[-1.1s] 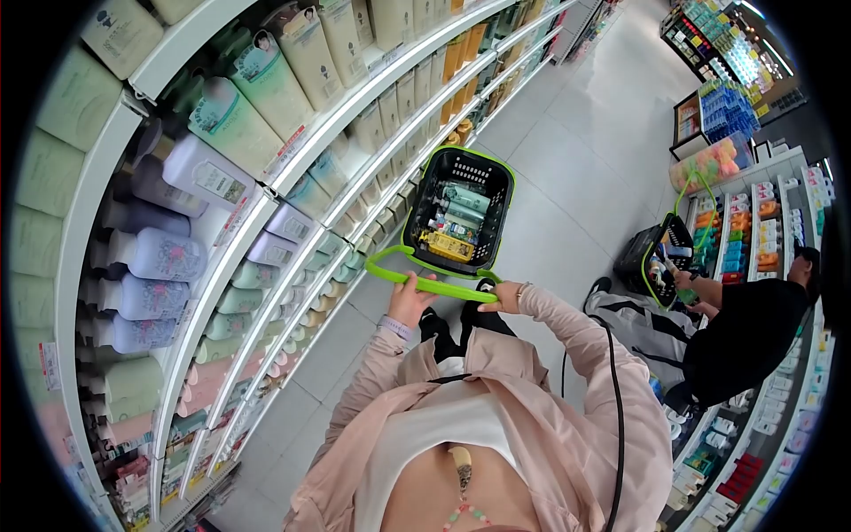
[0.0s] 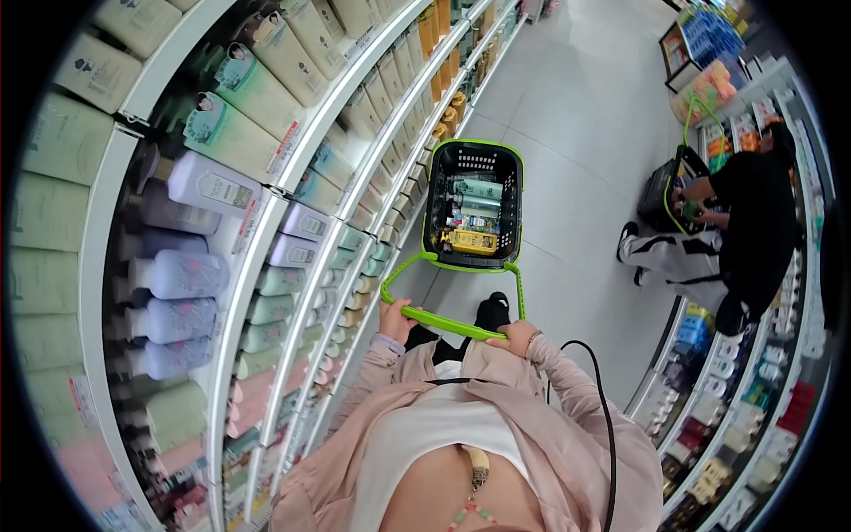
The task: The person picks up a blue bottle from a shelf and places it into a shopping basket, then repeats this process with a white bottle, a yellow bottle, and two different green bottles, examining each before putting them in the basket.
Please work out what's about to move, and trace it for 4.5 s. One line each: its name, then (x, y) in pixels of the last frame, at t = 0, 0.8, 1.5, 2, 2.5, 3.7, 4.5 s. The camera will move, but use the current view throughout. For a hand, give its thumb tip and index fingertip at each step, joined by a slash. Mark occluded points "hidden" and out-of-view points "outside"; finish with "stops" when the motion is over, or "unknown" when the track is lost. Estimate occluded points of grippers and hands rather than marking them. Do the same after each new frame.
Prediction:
black shopping basket with green handle: (473, 206) (432, 227) (475, 177) (505, 140) (512, 90) (550, 21) outside
left hand: (406, 302)/(396, 292) (350, 321)/(350, 317) (366, 275)/(361, 271) (395, 215)/(397, 219) (429, 153)/(426, 156) (505, 70)/(506, 75) (519, 21)/(516, 24)
right hand: (489, 343)/(501, 337) (412, 376)/(428, 370) (426, 334)/(440, 333) (468, 265)/(479, 265) (499, 191)/(510, 197) (564, 81)/(571, 89) (570, 39)/(571, 42)

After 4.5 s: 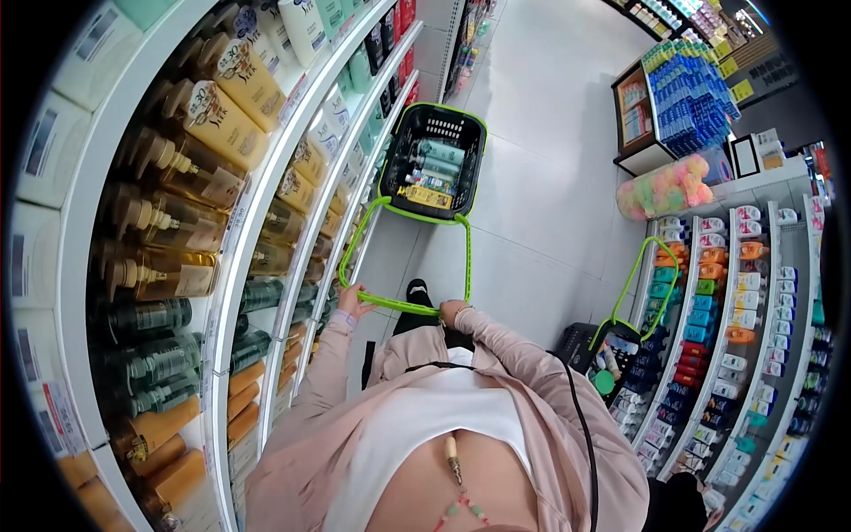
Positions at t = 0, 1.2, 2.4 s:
black shopping basket with green handle: (432, 164) (458, 122) (450, 88)
left hand: (360, 287)/(357, 286) (419, 276)/(417, 280) (447, 117)/(449, 117)
right hand: (442, 323)/(444, 318) (540, 215)/(534, 220) (414, 17)/outside

